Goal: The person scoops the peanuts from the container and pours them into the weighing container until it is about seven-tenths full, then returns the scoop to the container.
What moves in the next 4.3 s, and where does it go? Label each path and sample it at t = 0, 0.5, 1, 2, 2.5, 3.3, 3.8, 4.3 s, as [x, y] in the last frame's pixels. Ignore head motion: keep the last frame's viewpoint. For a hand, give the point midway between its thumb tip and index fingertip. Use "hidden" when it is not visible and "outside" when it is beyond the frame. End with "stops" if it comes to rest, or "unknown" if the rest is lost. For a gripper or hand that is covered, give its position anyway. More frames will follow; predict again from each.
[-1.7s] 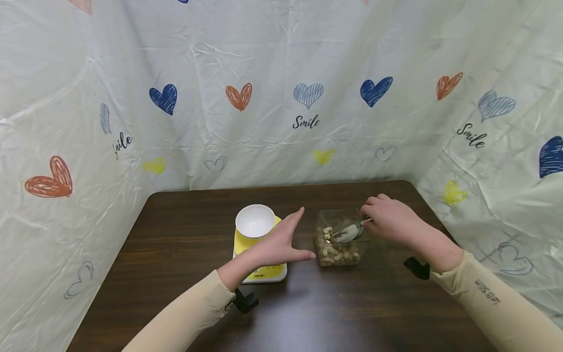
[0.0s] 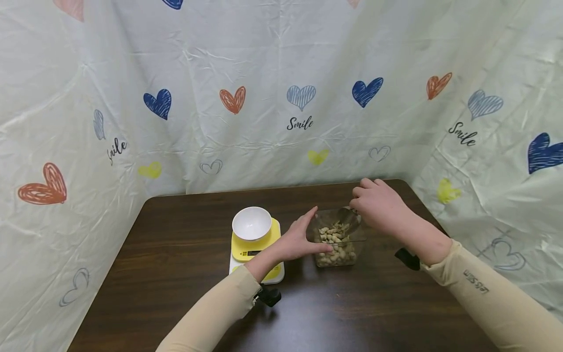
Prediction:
right hand: [366, 210] [360, 213] [362, 212] [362, 212] [358, 215] [362, 220] stops

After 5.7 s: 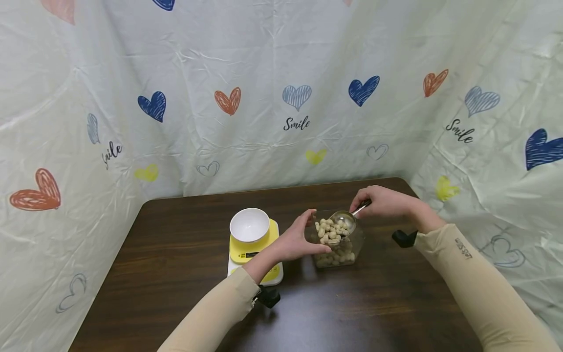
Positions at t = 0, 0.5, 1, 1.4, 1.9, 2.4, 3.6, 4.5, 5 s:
metal scoop: [344, 222] [347, 218] [351, 215] [352, 213] [348, 206] [326, 206] [280, 209] [277, 209] [293, 201]
left hand: [331, 229] [331, 229] [330, 227] [322, 224] [278, 213] [249, 219] [251, 228] stops
right hand: [362, 215] [366, 210] [372, 207] [374, 206] [372, 201] [351, 201] [301, 204] [298, 202] [317, 196]

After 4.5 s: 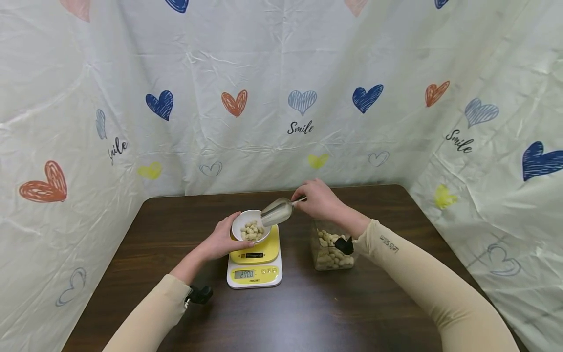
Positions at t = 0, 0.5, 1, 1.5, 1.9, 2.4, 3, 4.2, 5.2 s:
metal scoop: [280, 210] [296, 203] [320, 201] [340, 202] [350, 207] [353, 213] [349, 220] [343, 225] [342, 230]
left hand: [253, 228] [251, 225] [263, 219] [292, 227] [310, 232] [323, 232] [328, 232] unknown
right hand: [301, 204] [320, 198] [344, 197] [365, 201] [374, 202] [377, 208] [369, 214] [360, 216] [357, 223]

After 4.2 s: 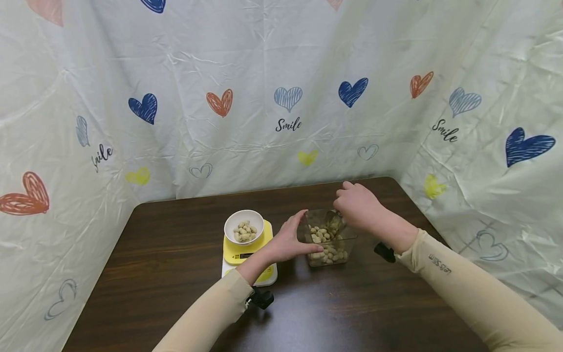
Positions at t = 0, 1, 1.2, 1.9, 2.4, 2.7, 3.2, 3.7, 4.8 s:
right hand: [350, 210] [347, 218] [345, 223] [349, 218] [351, 214] [351, 213] [350, 213] [353, 210] [358, 204]

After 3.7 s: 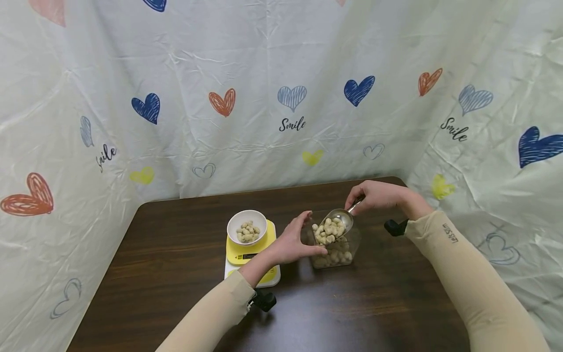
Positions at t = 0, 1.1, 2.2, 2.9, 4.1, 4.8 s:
metal scoop: [339, 221] [343, 215] [340, 205] [307, 197] [271, 207] [280, 205]
left hand: [326, 230] [326, 230] [316, 226] [250, 219] [248, 229] [247, 229]
right hand: [357, 211] [363, 205] [363, 199] [332, 193] [292, 200] [302, 198]

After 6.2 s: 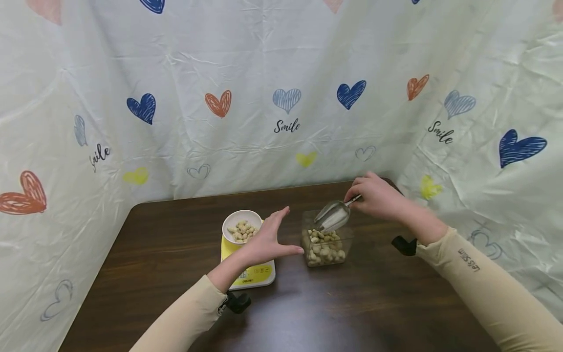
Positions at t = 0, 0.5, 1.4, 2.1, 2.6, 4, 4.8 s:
metal scoop: [335, 214] [333, 217] [331, 224] [331, 226] [330, 229] [331, 227] [333, 225]
left hand: [302, 227] [315, 229] [320, 227] stops
right hand: [356, 206] [349, 208] [344, 212] [344, 214] [344, 221] [349, 218] [352, 215]

